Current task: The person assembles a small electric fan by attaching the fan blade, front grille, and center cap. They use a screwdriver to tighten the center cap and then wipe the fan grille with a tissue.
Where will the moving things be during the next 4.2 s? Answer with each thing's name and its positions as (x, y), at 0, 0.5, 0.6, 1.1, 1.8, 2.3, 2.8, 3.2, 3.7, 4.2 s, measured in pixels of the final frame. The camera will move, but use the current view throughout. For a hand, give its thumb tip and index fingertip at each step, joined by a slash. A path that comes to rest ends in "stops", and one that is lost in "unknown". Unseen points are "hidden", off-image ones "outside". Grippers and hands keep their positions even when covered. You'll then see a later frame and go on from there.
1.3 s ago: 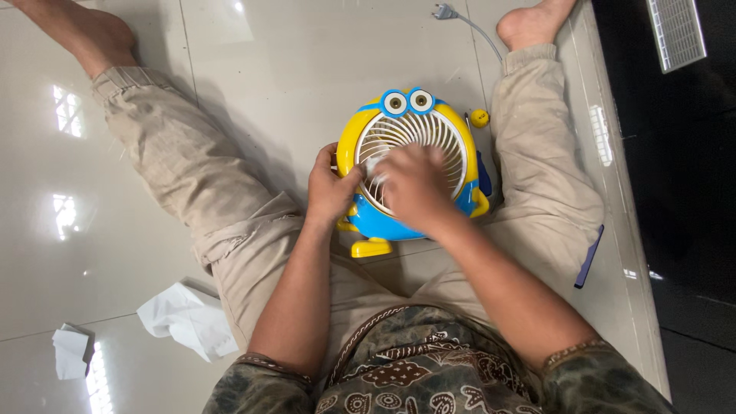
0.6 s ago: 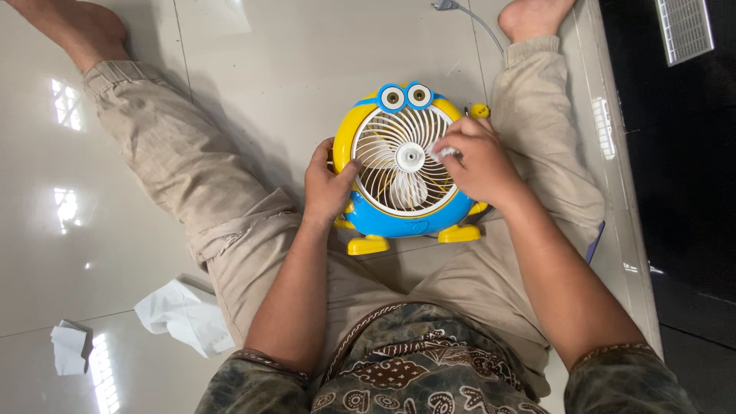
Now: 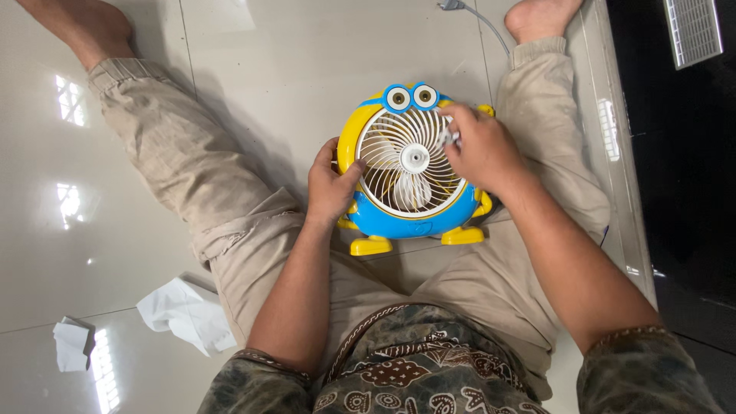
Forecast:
small wadded white tissue: (447, 137) (445, 122) (444, 134) (437, 130) (445, 174) (444, 186) (435, 187) (407, 230) (465, 137) (450, 151)
left hand: (362, 162)/(347, 139) (362, 162)/(347, 140) (363, 162)/(346, 139) (362, 162)/(345, 138) (362, 161)/(345, 138) (362, 162)/(345, 137) (361, 161)/(344, 138) (358, 166)/(328, 140) (403, 207)/(382, 168) (410, 207)/(401, 166)
right hand: (449, 143)/(445, 112) (446, 122)/(443, 113) (445, 137)/(442, 128) (445, 130)/(438, 120) (446, 175)/(444, 167) (439, 183)/(443, 179) (432, 190)/(433, 182) (411, 231)/(406, 226) (465, 144)/(467, 134) (451, 149)/(448, 140)

